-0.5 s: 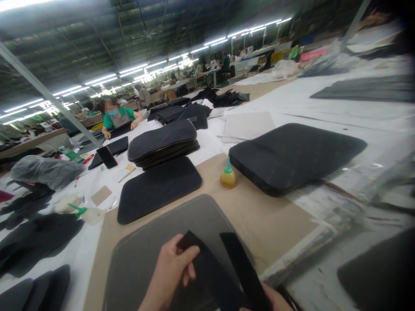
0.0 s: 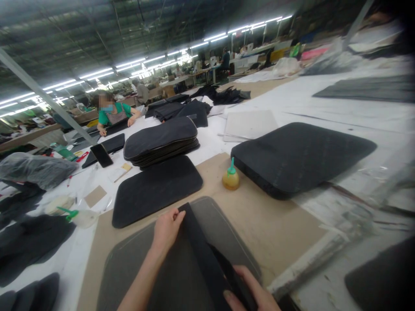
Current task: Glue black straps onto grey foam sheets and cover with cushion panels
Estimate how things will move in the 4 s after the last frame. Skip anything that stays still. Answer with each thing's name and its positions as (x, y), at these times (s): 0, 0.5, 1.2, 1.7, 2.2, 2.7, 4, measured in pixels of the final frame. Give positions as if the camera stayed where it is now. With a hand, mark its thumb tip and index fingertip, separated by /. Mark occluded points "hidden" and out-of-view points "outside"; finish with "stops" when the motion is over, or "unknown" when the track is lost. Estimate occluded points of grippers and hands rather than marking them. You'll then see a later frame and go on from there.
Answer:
black strap: hidden (223, 270) (221, 265) (219, 275) (216, 275) (222, 303) outside
black strap: hidden (230, 279) (228, 275) (225, 284) (222, 284) (228, 308) outside
left hand: (184, 211)/(179, 222) (184, 212)/(180, 220) (185, 212)/(180, 212) (195, 227)/(191, 214) (197, 233)/(191, 215) (197, 233)/(191, 215) (104, 285)/(119, 272)

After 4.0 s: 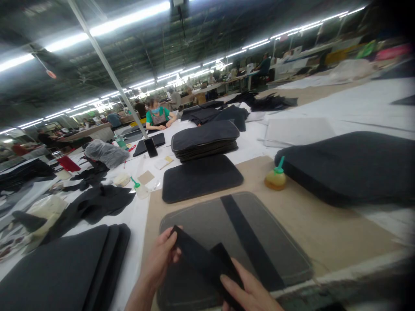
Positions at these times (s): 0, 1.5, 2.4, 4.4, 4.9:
black strap: (201, 259) (192, 240) (183, 254) (237, 232) (237, 232)
black strap: (225, 263) (205, 255) (192, 279) (369, 228) (369, 228)
left hand: (178, 230)/(181, 229) (184, 209)/(184, 210) (189, 221)/(186, 218) (217, 271)/(217, 250) unknown
right hand: (221, 272)/(218, 261) (200, 267)/(200, 249) (197, 289)/(193, 262) (278, 183)/(284, 172) (332, 180)/(330, 175)

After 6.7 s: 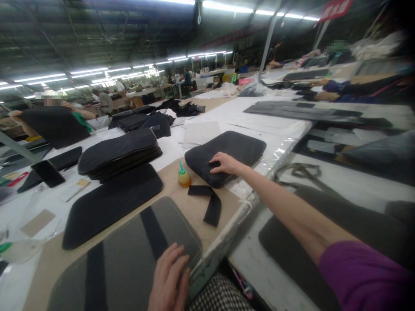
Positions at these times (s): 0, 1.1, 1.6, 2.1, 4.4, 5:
black fabric cushion panel: (227, 152) (231, 146) (291, 134) outside (90, 294) (102, 292)
left hand: (185, 272)/(188, 259) (214, 186)/(210, 171) (218, 180)/(212, 168) (220, 180)/(214, 167) unknown
right hand: (211, 172)/(210, 164) (212, 156)/(214, 159) unknown

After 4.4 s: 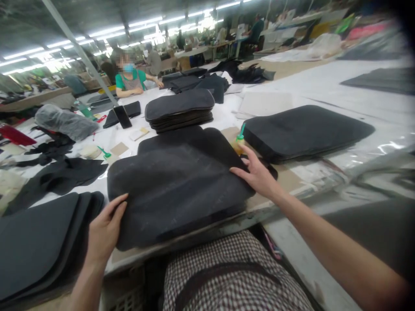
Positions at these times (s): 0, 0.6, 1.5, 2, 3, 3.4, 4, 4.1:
black fabric cushion panel: (182, 190) (187, 197) stops
right hand: (233, 168)/(237, 147) (228, 185)/(225, 177) (228, 191)/(225, 182) (228, 192)/(225, 183) stops

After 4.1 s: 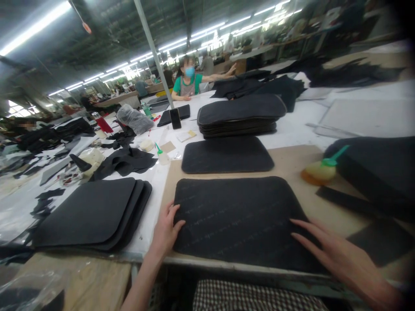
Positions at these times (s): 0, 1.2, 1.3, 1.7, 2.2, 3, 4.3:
left hand: (180, 219)/(180, 206) (208, 213)/(205, 195) (207, 214)/(205, 196) (203, 214)/(205, 199) (200, 216)/(204, 203) (205, 214)/(204, 197) (206, 212)/(203, 196)
right hand: (297, 236)/(293, 222) (297, 235)/(291, 221) (299, 234)/(292, 221) (308, 234)/(304, 220) (320, 228)/(319, 216) (261, 272)/(256, 231) (328, 257)/(327, 244)

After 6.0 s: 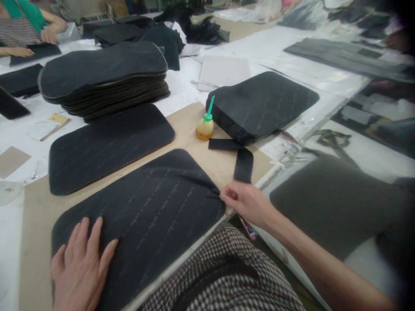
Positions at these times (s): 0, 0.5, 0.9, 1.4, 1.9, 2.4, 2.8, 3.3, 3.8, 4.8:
black fabric cushion panel: (143, 223) (143, 220) (149, 213) (150, 223) (152, 219) (149, 216) (150, 221) (142, 229) (151, 220) (154, 221)
left hand: (109, 244)/(100, 220) (105, 248)/(100, 222) (109, 243)/(105, 221) (109, 241)/(100, 219) (98, 245)/(82, 226) (135, 210)/(125, 185) (93, 223)/(79, 204) (84, 270)/(57, 249) outside/(46, 302) (56, 296)/(57, 300)
right hand: (224, 194)/(226, 201) (230, 195)/(231, 191) (146, 268)/(137, 229) (183, 162)/(185, 146) (177, 184)/(171, 163) (164, 182)/(156, 162) (170, 174)/(166, 154) (174, 210)/(165, 179) unknown

